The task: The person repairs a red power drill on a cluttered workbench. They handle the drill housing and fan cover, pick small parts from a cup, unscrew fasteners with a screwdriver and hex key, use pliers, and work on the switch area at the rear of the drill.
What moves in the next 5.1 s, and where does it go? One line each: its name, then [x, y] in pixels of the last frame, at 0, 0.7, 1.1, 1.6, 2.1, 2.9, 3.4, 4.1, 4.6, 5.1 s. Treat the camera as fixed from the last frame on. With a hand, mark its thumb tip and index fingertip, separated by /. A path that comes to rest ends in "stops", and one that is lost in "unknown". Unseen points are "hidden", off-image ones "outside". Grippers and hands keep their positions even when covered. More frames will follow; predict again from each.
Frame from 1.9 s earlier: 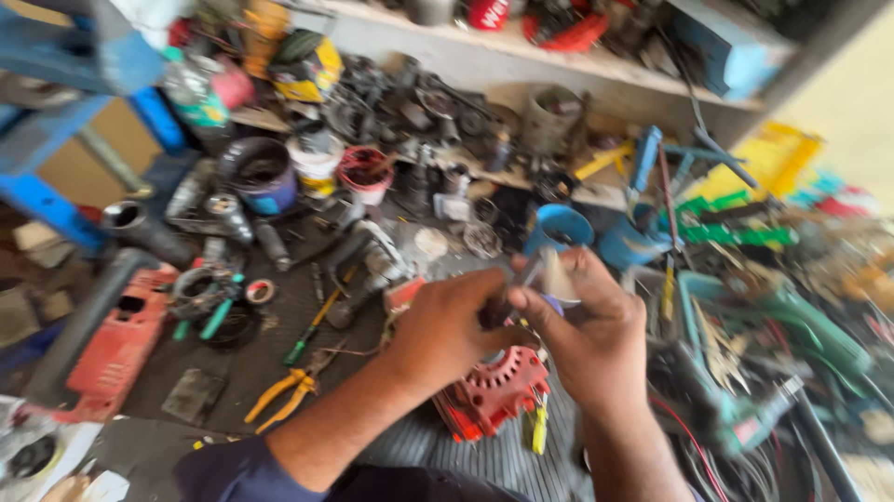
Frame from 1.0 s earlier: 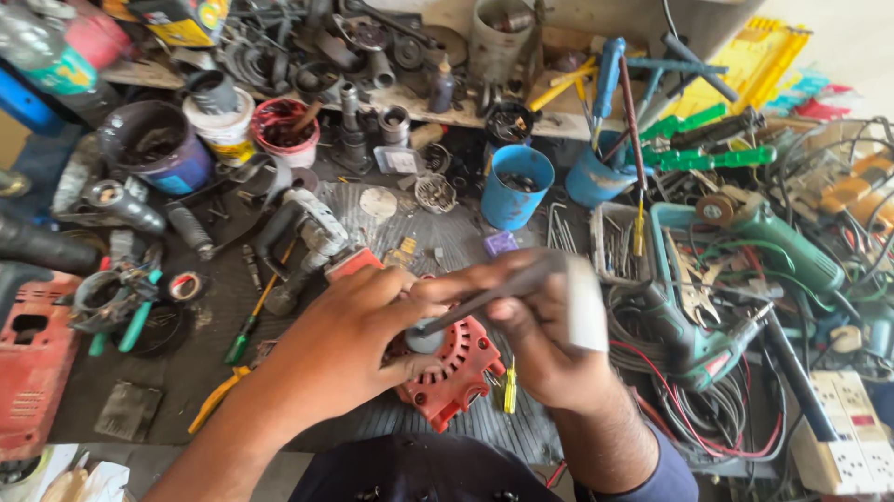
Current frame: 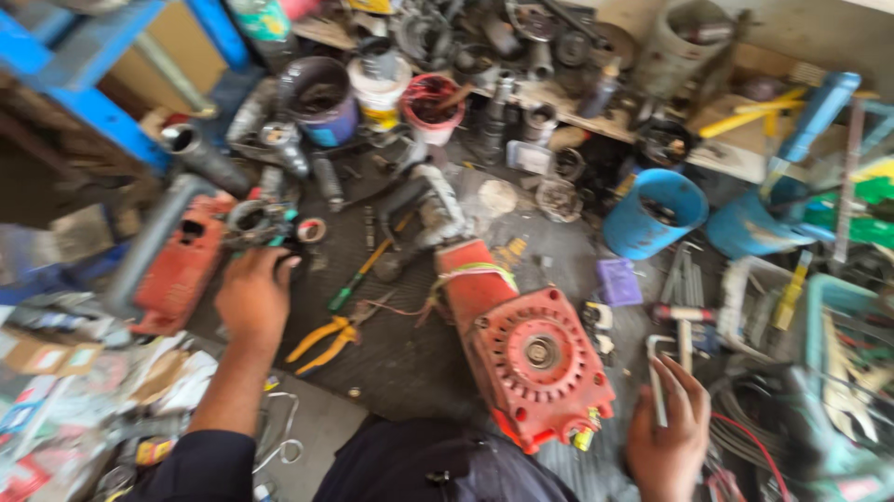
red power drill: [503, 321] [524, 318] [519, 315] [509, 313] [508, 312] [507, 313] [504, 303] [499, 286] [506, 327] [510, 332]
green-handled screwdriver: hidden hidden hidden hidden hidden [888, 249] [663, 196] [604, 229] [601, 220] [598, 211]
left hand: [290, 263]/[282, 259] [523, 346]/[530, 285] [507, 318]/[538, 283] [494, 331]/[521, 318] [490, 325]/[518, 318] [509, 320]/[543, 274] [513, 315]/[551, 286] [509, 319]/[551, 304] [546, 310]/[562, 295] [564, 297]/[560, 279]
right hand: [648, 395]/[656, 367] [491, 447]/[619, 357] [488, 435]/[605, 356] [604, 369]/[617, 349] [792, 306]/[823, 290] outside [727, 166]/[661, 203] [645, 197]/[588, 262] [645, 220]/[633, 279] [641, 156]/[606, 201]

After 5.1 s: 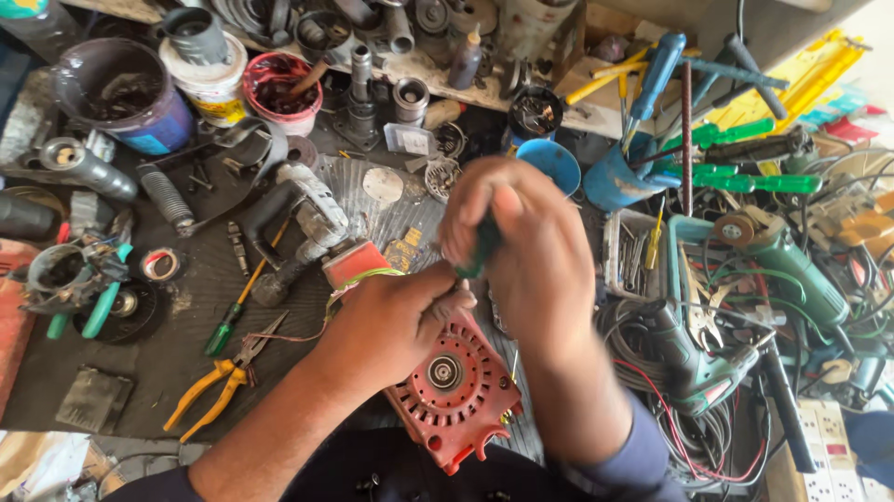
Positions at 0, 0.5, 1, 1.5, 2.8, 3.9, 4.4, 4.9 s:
green-handled screwdriver: [475, 258] [479, 298] [500, 271] [499, 286] hidden [491, 273] [503, 251] [508, 249]
left hand: [463, 309]/[456, 290] [471, 304]/[461, 288] [471, 300]/[467, 281] [448, 232]/[494, 165] [531, 264]/[594, 178] [483, 292]/[583, 220] [497, 305]/[580, 249] [507, 304]/[588, 244]
right hand: [509, 196]/[482, 241] [514, 233]/[505, 277] [549, 202]/[500, 236] [526, 228]/[511, 217] [474, 264]/[466, 244] [484, 289]/[462, 271] [466, 294]/[469, 288] [468, 292]/[467, 300]

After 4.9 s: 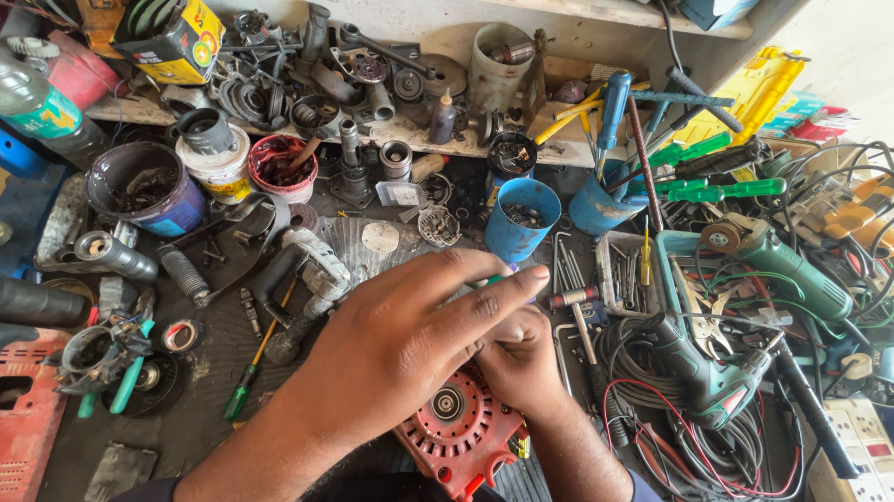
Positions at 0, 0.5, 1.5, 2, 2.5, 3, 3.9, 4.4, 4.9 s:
green-handled screwdriver: [489, 283] [475, 299] [466, 264] [475, 279] [467, 298] [475, 295] [407, 472] [463, 476] [472, 481]
left hand: [485, 332]/[538, 269] [499, 320]/[513, 275] [493, 298]/[529, 237] [492, 308]/[516, 248] [492, 346]/[485, 285] [471, 336]/[463, 299] [438, 481]/[436, 464] [439, 488]/[442, 458] [455, 489]/[450, 460]
right hand: [465, 330]/[465, 337] [466, 328]/[460, 333] [449, 329]/[455, 315] [452, 324]/[445, 320] [455, 330]/[454, 322] [451, 331]/[440, 322] [496, 329]/[477, 293] [517, 342]/[503, 299] outside/[461, 483]

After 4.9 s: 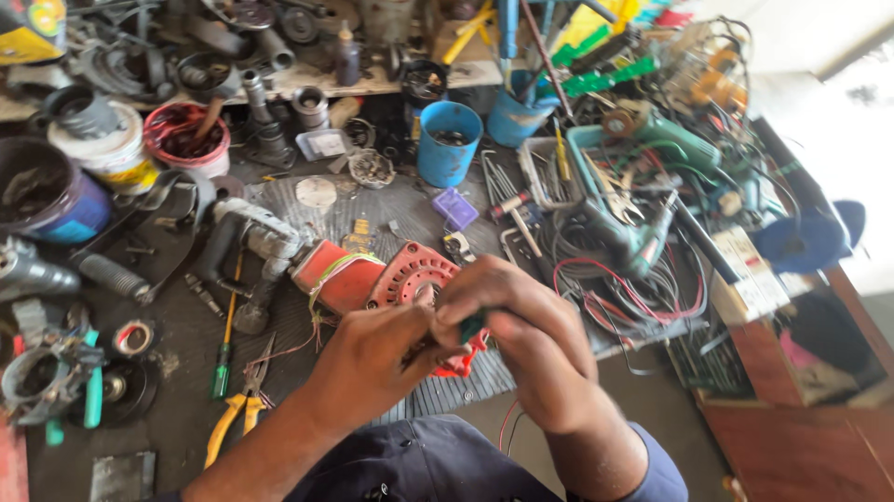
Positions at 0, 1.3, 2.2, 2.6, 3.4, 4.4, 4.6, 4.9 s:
red power drill: [374, 286] [388, 314] [413, 290] stops
left hand: [453, 356]/[443, 333] [420, 318]/[434, 295] [501, 336]/[503, 301] [495, 366]/[535, 320] [529, 342]/[505, 299] [525, 354]/[478, 292] [518, 363]/[499, 274] [483, 348]/[467, 310]
right hand: [516, 323]/[462, 319] [501, 342]/[485, 366] [459, 346]/[465, 319] [460, 343]/[448, 323] [447, 346]/[451, 332] [457, 355]/[451, 342] [457, 346]/[439, 332] [450, 345]/[436, 328]

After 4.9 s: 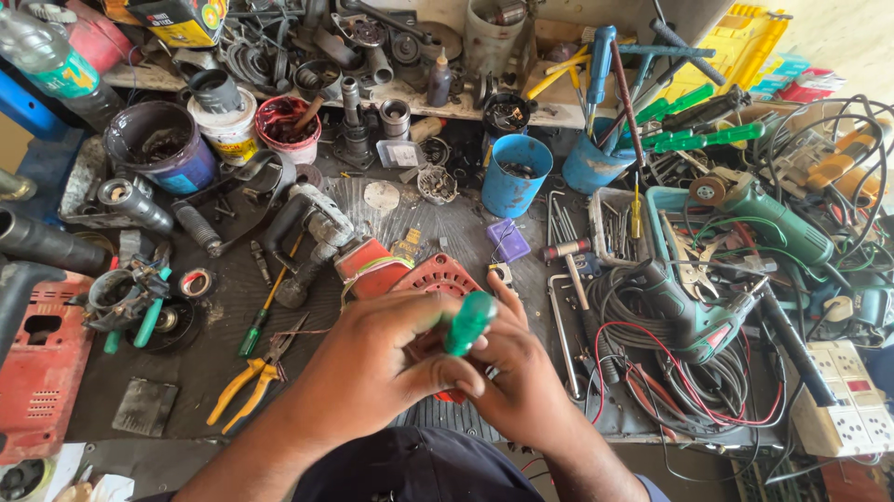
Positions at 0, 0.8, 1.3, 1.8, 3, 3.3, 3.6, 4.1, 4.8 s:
red power drill: [401, 286] [401, 286] [413, 296] [412, 286] [434, 342] [437, 311] [409, 294] [388, 297] [393, 314]
green-handled screwdriver: [462, 335] [324, 366] stops
left hand: [474, 374]/[469, 331] [315, 385]/[311, 355] [401, 317]/[400, 248] [405, 312]/[411, 245] [384, 348]/[485, 293] [401, 350]/[493, 269] [389, 378]/[415, 240] [414, 374]/[437, 285] [387, 374]/[389, 305]
right hand: [451, 366]/[439, 344] [557, 337]/[530, 297] [486, 266]/[426, 252] [468, 271]/[422, 254] [422, 396]/[508, 326] [449, 404]/[537, 316] [496, 353]/[567, 259] [392, 369]/[415, 255] [430, 397]/[514, 299]

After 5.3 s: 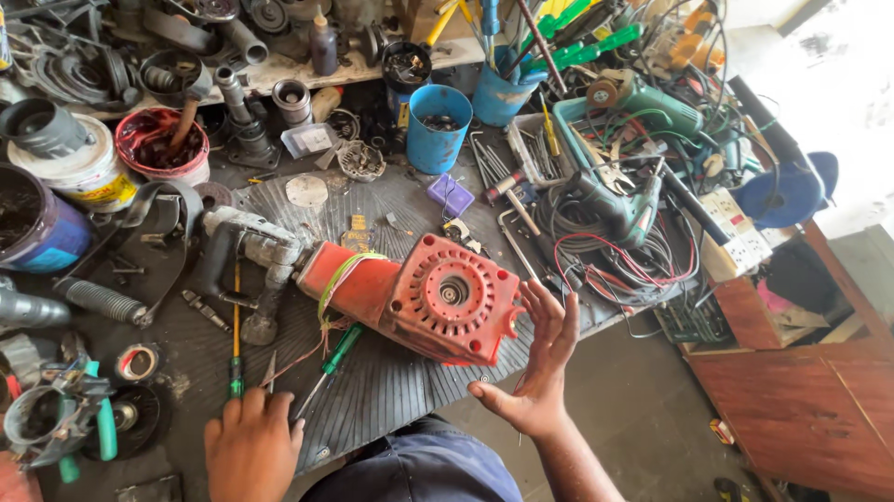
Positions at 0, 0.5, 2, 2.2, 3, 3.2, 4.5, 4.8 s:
red power drill: [394, 296] [402, 288] [401, 294] [402, 292] [414, 308] [374, 258] [412, 286] [402, 294]
green-handled screwdriver: [327, 371] [352, 345] [530, 285] [535, 267] [463, 39] [436, 64] [439, 123] [329, 260]
left hand: [296, 424]/[283, 400] [353, 372]/[334, 355] [500, 385]/[510, 333] [519, 358]/[510, 314] [437, 243]/[428, 143] [441, 248]/[432, 171] [430, 200]/[390, 147] [294, 234]/[251, 209]
right hand: [472, 385]/[579, 294] [456, 376]/[553, 273] [462, 371]/[531, 277] [457, 368]/[529, 279] [475, 199]/[383, 262] [448, 224]/[399, 296] [491, 340]/[433, 243] [438, 375]/[417, 233]

